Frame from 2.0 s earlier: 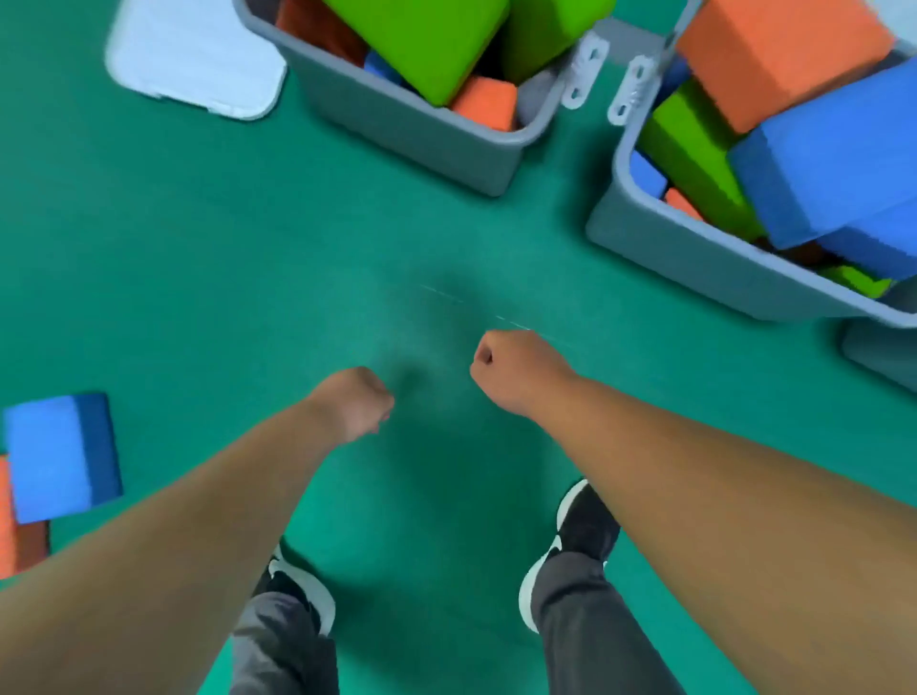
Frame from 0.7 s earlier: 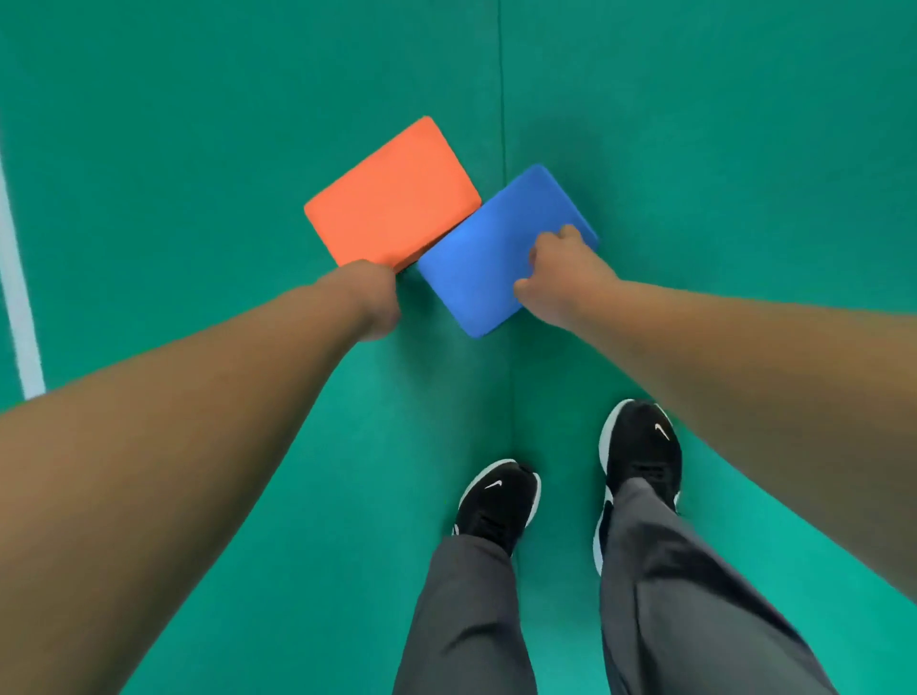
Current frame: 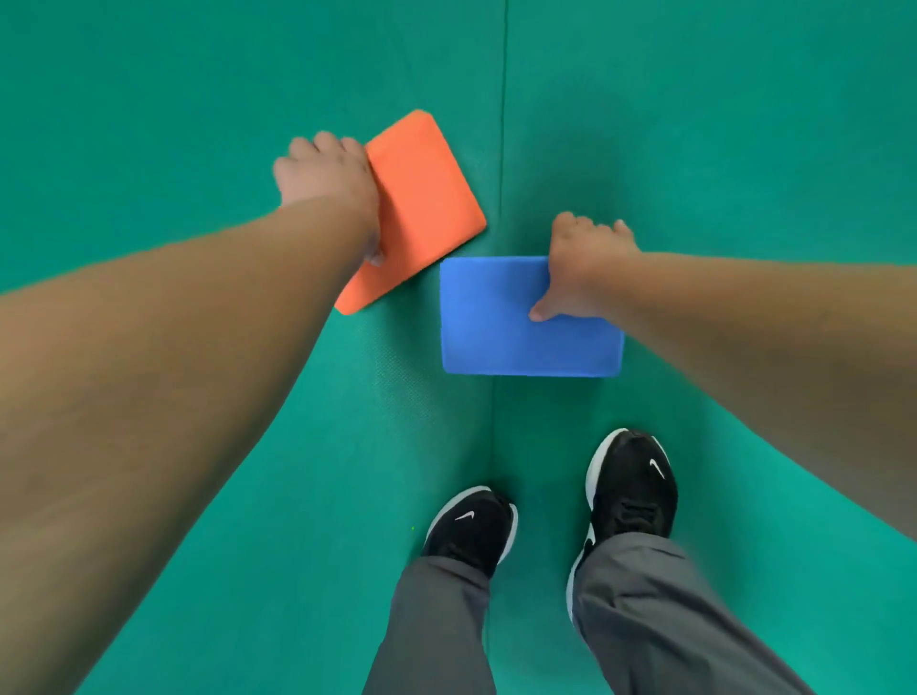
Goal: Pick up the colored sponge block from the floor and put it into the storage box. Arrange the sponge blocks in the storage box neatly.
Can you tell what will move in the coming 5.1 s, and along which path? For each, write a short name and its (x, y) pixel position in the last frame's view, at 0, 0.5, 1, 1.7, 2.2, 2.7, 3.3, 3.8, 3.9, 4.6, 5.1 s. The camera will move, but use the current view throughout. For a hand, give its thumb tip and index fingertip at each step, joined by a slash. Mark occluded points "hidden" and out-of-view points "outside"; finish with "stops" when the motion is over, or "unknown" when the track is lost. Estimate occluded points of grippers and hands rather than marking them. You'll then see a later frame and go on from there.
orange sponge block: (405, 208) (457, 234) (478, 301) (598, 569) outside outside outside outside outside outside outside
blue sponge block: (530, 317) (505, 415) (546, 448) outside outside outside outside outside outside outside outside
left hand: (387, 269)/(335, 155) (437, 297)/(418, 250) (464, 364)/(445, 302) (666, 685)/(664, 596) outside outside outside outside outside outside outside
right hand: (534, 320)/(570, 239) (527, 429)/(560, 399) (544, 471)/(592, 431) outside outside outside outside outside outside outside outside

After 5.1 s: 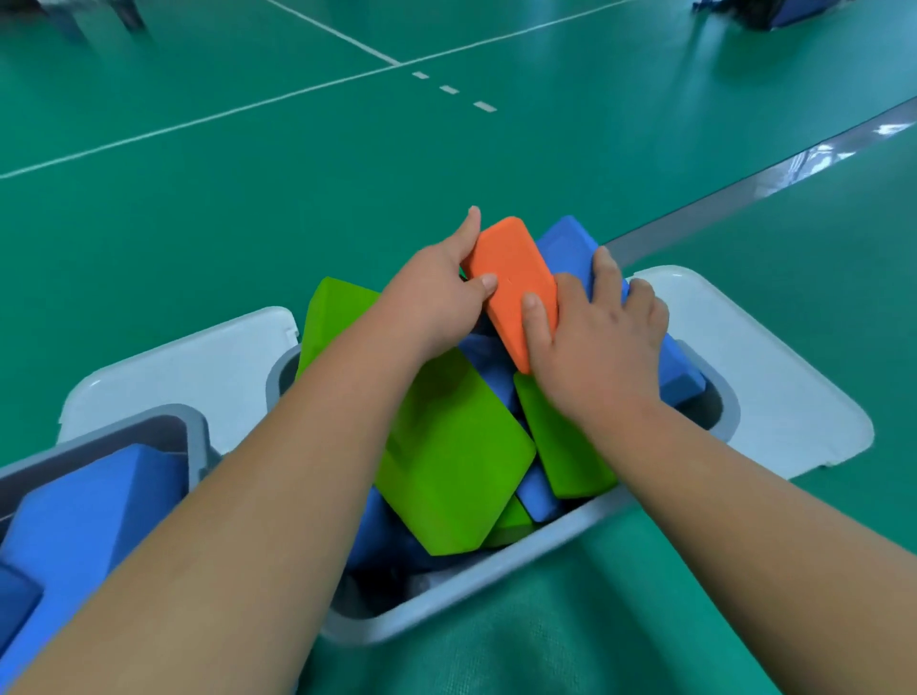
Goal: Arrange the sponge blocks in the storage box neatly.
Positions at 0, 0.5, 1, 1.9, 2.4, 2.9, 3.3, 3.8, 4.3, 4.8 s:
blue sponge block: (609, 294) (630, 319) (610, 321) stops
green sponge block: (334, 318) (334, 318) (342, 356) (334, 357) (281, 360) (215, 373) (217, 378) (212, 362) (201, 380) (161, 410)
green sponge block: (453, 451) (453, 451) (417, 458) (413, 465) (415, 474) (408, 478) (406, 479) (400, 485) (397, 483) (418, 463)
left hand: (495, 284)/(474, 209) (435, 294)/(409, 238) (309, 370)/(301, 416) (329, 421)/(320, 421) (280, 395)/(248, 404) (75, 374)/(97, 417) (144, 380)/(71, 397) (101, 366)/(92, 393) (136, 374)/(124, 371) (355, 380)/(357, 415)
right hand: (536, 299)/(569, 295) (522, 313)/(553, 258) (325, 378)/(356, 348) (324, 399)/(365, 348) (324, 429)/(355, 359) (309, 443)/(344, 370) (304, 452)/(342, 373) (299, 459)/(329, 381) (305, 455)/(328, 375) (365, 461)/(360, 346)

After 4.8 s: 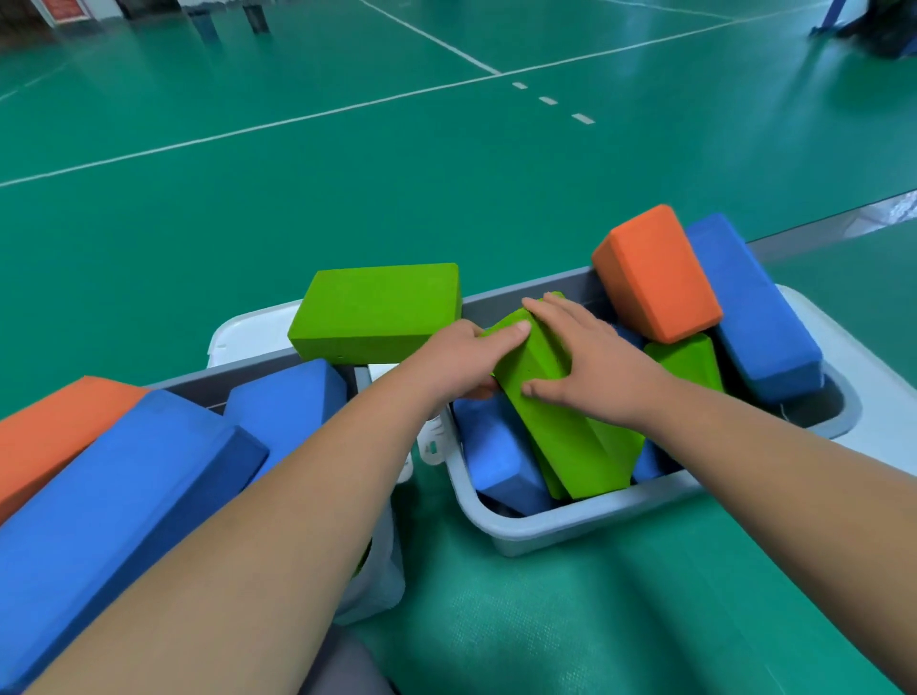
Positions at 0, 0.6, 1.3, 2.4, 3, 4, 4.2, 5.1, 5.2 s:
green sponge block: (565, 401) (540, 334) (400, 245) (353, 271) (343, 269) (369, 269) stops
blue sponge block: (499, 454) (499, 454) (499, 454) (499, 454) (499, 454) (499, 454) (508, 456) (518, 459) (521, 459)
left hand: (531, 322)/(511, 358) (480, 267)/(467, 312) (303, 254)/(316, 290) (320, 296)/(284, 301) (333, 292)/(273, 298) (435, 372)/(416, 395) (509, 408)/(478, 429) (516, 498)/(496, 406) (522, 493)/(502, 409)
right hand: (523, 392)/(527, 300) (537, 356)/(557, 295) (465, 298)/(483, 251) (413, 321)/(444, 268) (406, 323)/(437, 296) (524, 358)/(501, 360) (563, 393)/(547, 390) (556, 458)/(533, 425) (561, 454)/(536, 435)

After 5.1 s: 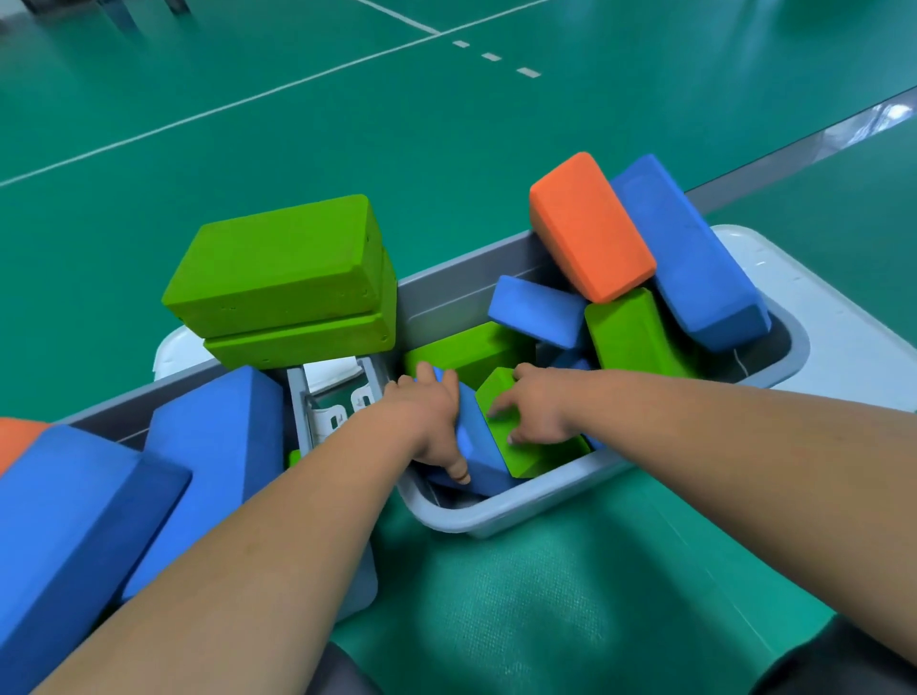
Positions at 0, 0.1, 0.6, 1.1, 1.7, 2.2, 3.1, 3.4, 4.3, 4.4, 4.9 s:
blue sponge block: (474, 441) (477, 442) (481, 444) (480, 447) (466, 446) (466, 446) (465, 446) (466, 447) (438, 404) (436, 394) (435, 374)
chipped green sponge block: (468, 351) (468, 351) (468, 351) (468, 351) (448, 352) (458, 347) (465, 320) (460, 323) (469, 315) (474, 306) (479, 309)
green sponge block: (527, 430) (528, 431) (533, 436) (525, 440) (511, 443) stops
left hand: (467, 486)/(443, 391) (472, 480)/(448, 394) (482, 480)/(455, 365) (477, 506)/(448, 374) (467, 497)/(436, 372) (466, 496)/(435, 371) (480, 477)/(442, 368) (487, 479)/(451, 377) (454, 452)/(430, 341) (449, 435)/(423, 330) (440, 390)/(416, 343)
right hand: (507, 439)/(484, 406) (512, 433)/(488, 416) (505, 416)/(500, 418) (491, 409)/(496, 407) (455, 371)/(449, 347) (479, 349)/(467, 320) (512, 316)/(501, 282) (480, 353)/(472, 278) (456, 321)/(493, 271) (457, 304)/(498, 255) (459, 292)/(485, 235)

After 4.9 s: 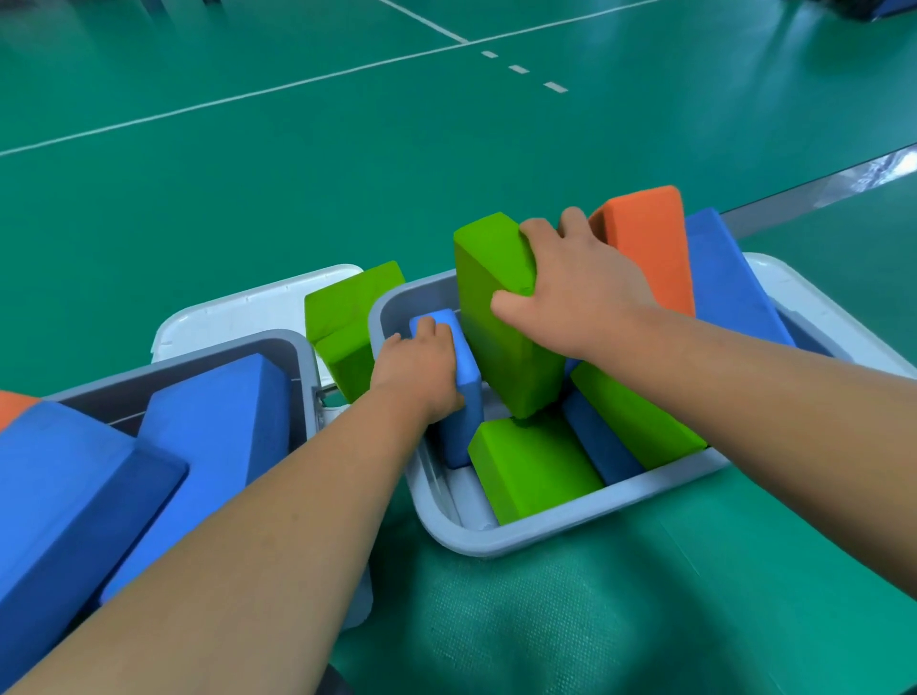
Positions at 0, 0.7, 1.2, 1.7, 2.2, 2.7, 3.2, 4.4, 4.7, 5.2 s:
orange sponge block: (648, 246) (648, 246) (648, 246) (648, 246) (607, 287) (564, 208) (415, 213) (376, 272) (378, 268) (320, 279)
blue sponge block: (734, 279) (734, 279) (734, 279) (734, 279) (734, 279) (734, 279) hidden (619, 295) (639, 305) (653, 322)
blue sponge block: (456, 380) (439, 355) (456, 385) (466, 372) stops
chipped green sponge block: (509, 315) (535, 317) (555, 331) (479, 419) (470, 417) (460, 421) stops
left hand: (460, 398)/(438, 346) (480, 406)/(470, 422) (455, 373)/(453, 376) (402, 289)/(434, 345) (453, 304)/(435, 314) (410, 275)/(403, 331) (359, 270)/(373, 307) (354, 297)/(351, 330) (354, 295)/(321, 323) (367, 340)/(337, 323)
right hand: (498, 294)/(529, 236) (519, 254)/(553, 211) (547, 233)/(587, 201) (428, 341)/(488, 320) (576, 268)/(636, 184) (566, 220)/(634, 124) (496, 161)/(516, 134) (609, 326)/(637, 282) (618, 327)/(663, 293) (634, 346)/(671, 288)

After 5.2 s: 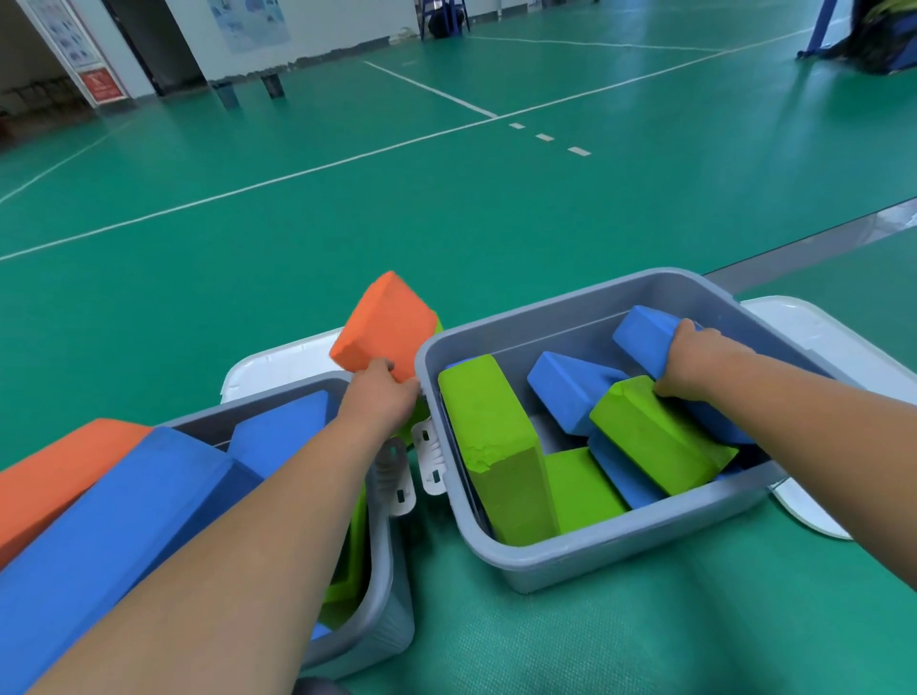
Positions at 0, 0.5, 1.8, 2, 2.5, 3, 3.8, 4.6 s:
orange sponge block: (384, 327) (325, 343) (325, 343) (325, 343) (325, 343) hidden hidden hidden
blue sponge block: (673, 361) (607, 302) (409, 334) (415, 330) (406, 335) stops
chipped green sponge block: (496, 449) (496, 449) (496, 449) (496, 449) (495, 463) (488, 460) (483, 457) (450, 415)
green sponge block: (662, 434) (662, 434) (662, 434) (662, 434) (665, 444) (684, 409) (712, 354) (712, 354)
green sponge block: (583, 487) (583, 487) (583, 487) (583, 487) (583, 487) (583, 487) (575, 498) (566, 499)
left hand: (415, 378)/(388, 364) (429, 367)/(418, 384) (344, 354)/(325, 361) (370, 336)/(350, 322) (508, 355)/(507, 364) (503, 367)/(463, 382) (489, 367)/(458, 368) (459, 315)/(459, 303)
right hand: (657, 383)/(689, 330) (613, 335)/(635, 301) (532, 345)/(519, 325) (546, 347)/(535, 330) (598, 411)/(601, 384) (623, 405)/(621, 368) (575, 500)/(551, 452) (530, 496)/(527, 450)

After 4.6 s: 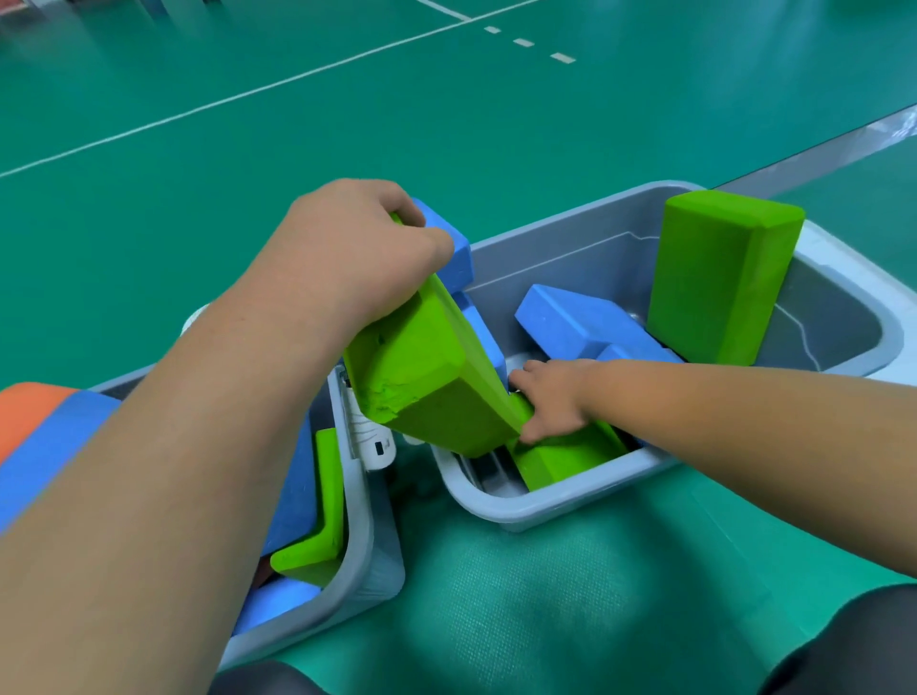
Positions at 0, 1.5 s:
chipped green sponge block: (427, 358) (510, 432)
green sponge block: (562, 444) (603, 416)
left hand: (430, 233)/(431, 220) (557, 375)/(492, 325)
right hand: (520, 439)/(515, 390) (567, 399)/(542, 361)

